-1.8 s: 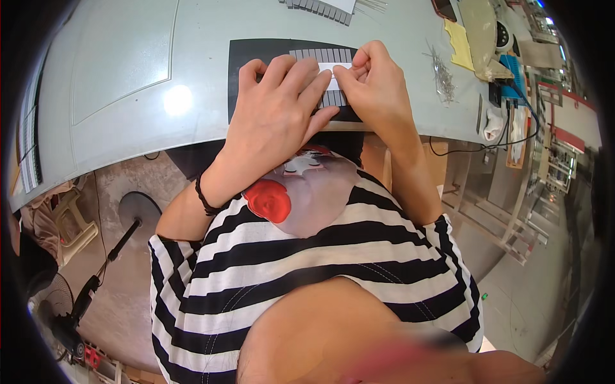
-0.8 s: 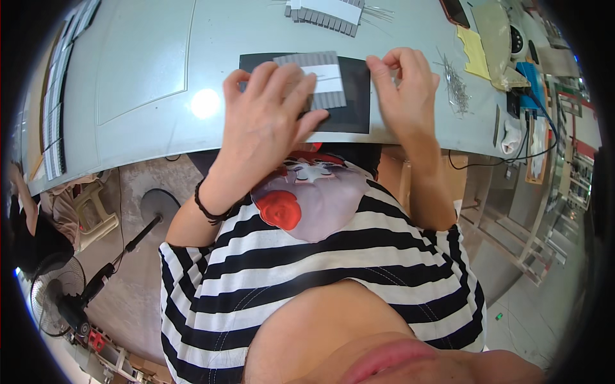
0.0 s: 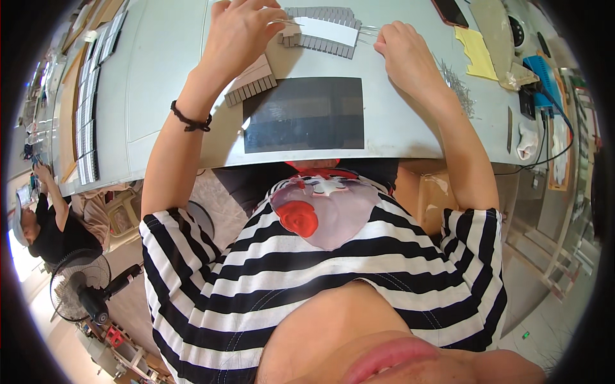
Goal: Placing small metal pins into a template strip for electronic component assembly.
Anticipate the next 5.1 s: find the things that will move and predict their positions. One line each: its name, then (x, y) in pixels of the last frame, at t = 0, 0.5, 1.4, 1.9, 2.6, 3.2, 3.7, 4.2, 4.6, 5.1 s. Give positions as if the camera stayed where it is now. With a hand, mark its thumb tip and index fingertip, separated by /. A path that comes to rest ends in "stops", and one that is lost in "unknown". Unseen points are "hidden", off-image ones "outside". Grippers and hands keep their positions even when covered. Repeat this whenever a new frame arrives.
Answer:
gray ribbed strip with white band and wire leads: (327, 32) (332, 30) (333, 24) (328, 102) (326, 114) stops
left hand: (278, 26)/(278, 22) (290, 24)/(288, 21) (280, 18)/(281, 15) (273, 101)/(276, 97) (329, 155)/(332, 123) (334, 156)/(335, 124) (331, 157)/(333, 124) (333, 159)/(335, 124) (332, 158)/(334, 125) (332, 155)/(330, 119)
right hand: (380, 44)/(384, 43) (380, 40)/(384, 39) (383, 20)/(385, 15) (384, 93)/(384, 82) (373, 108)/(373, 94) (378, 112)/(375, 91) (367, 140)/(360, 115) (352, 147)/(354, 117) (346, 149)/(344, 117) (342, 154)/(337, 117)

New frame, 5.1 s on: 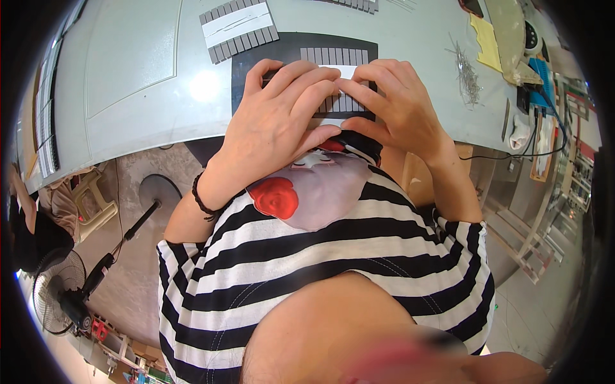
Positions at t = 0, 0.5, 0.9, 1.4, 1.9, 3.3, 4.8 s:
left hand: (332, 127)/(335, 85) (333, 129)/(329, 88) (287, 122)/(274, 94) (308, 116)/(305, 80) (321, 110)/(321, 79) (327, 112)/(328, 85) (306, 109)/(316, 82)
right hand: (342, 125)/(343, 84) (334, 131)/(337, 85) (333, 134)/(335, 85) (328, 134)/(332, 88) (326, 134)/(334, 87) (332, 132)/(343, 87) (531, 65)/(530, 67)

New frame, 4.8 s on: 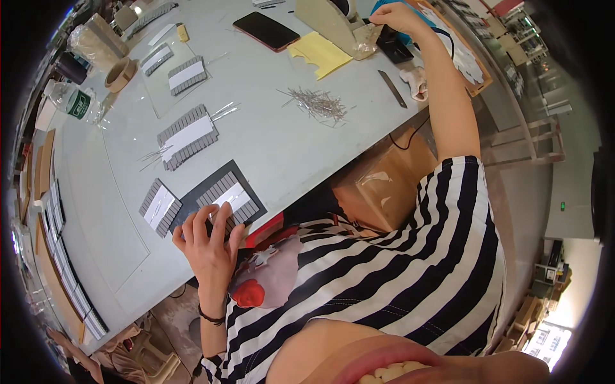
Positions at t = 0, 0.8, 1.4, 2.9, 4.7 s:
gray ribbed strip with white band and wire leads: (229, 200) (229, 200) (229, 200) (239, 216) (156, 217)
left hand: (235, 227)/(225, 208) (241, 225)/(229, 206) (252, 215)/(233, 202) (262, 238)/(246, 215) (164, 152)/(163, 146)
right hand: (371, 18)/(375, 20) (383, 52)/(384, 50) (245, 180)/(256, 158) (245, 166)/(267, 165) (228, 112)/(228, 106)

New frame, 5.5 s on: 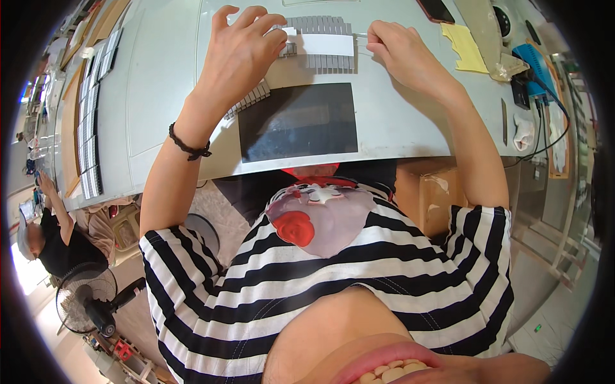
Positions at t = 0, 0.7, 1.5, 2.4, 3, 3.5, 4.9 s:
gray ribbed strip with white band and wire leads: (325, 46) (326, 122) (330, 120) (329, 121) (329, 120) (328, 120) (323, 122)
left hand: (278, 43)/(278, 40) (279, 134)/(285, 123) (328, 164)/(330, 130) (327, 164)/(326, 132) (328, 166)/(327, 133) (299, 156)/(290, 132) (323, 144)/(322, 121)
right hand: (370, 42)/(377, 42) (372, 118)/(376, 113) (336, 127)/(332, 106) (358, 156)/(355, 121) (338, 164)/(334, 126) (337, 167)/(332, 125) (336, 172)/(335, 127)

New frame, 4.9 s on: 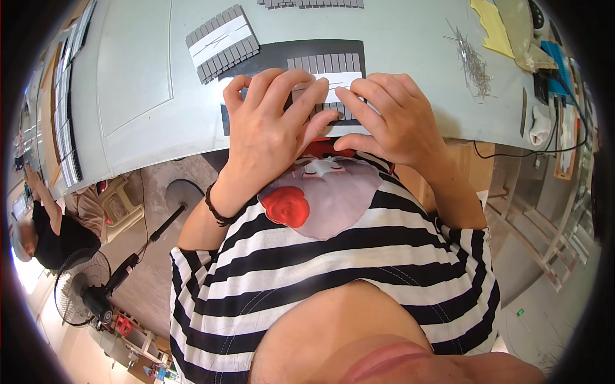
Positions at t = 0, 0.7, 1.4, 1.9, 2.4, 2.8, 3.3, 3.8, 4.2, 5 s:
gray ribbed strip with white band and wire leads: (326, 86) (333, 84) (333, 84) (333, 84) (333, 84) (333, 84) (336, 86) (334, 80) (336, 97) (235, 39)
left hand: (325, 113)/(324, 85) (323, 129)/(315, 87) (316, 117)/(313, 83) (332, 118)/(331, 81) (342, 122)/(334, 83) (344, 125)/(336, 86) (350, 126)/(338, 84) (342, 114)/(333, 78) (333, 123)/(331, 88) (212, 48)/(229, 24)
right hand: (338, 145)/(340, 93) (548, 52)/(549, 50) (548, 60)/(549, 70) (537, 81)/(536, 79) (356, 74)/(383, 56) (362, 74)/(383, 64) (362, 74)/(374, 70) (349, 70)/(375, 69) (370, 15)/(392, 36) outside

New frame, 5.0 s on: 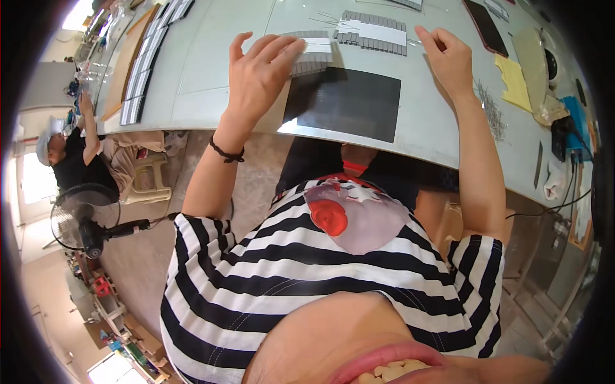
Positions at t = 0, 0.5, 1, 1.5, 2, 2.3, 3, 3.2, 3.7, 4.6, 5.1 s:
gray ribbed strip with white band and wire leads: (380, 34) (380, 34) (380, 34) (380, 34) (377, 35) (379, 33) (373, 65) (370, 82) (366, 101) stops
left hand: (288, 59)/(304, 44) (280, 67)/(285, 51) (286, 49)/(287, 33) (335, 25)/(336, 21) (333, 26)/(334, 23) (334, 24)/(337, 22) (322, 61)/(328, 58) (318, 80)/(325, 74) (342, 133)/(351, 100) (354, 156)/(364, 116) (352, 158)/(364, 117)
right hand: (415, 30)/(431, 49) (400, 29)/(412, 41) (410, 20)/(415, 30) (426, 37)/(426, 35) (423, 48)/(424, 44) (424, 46)/(425, 44) (430, 70)/(433, 69) (430, 89)/(434, 89) (418, 116)/(420, 109) (406, 121)/(411, 99) (387, 151)/(394, 115)

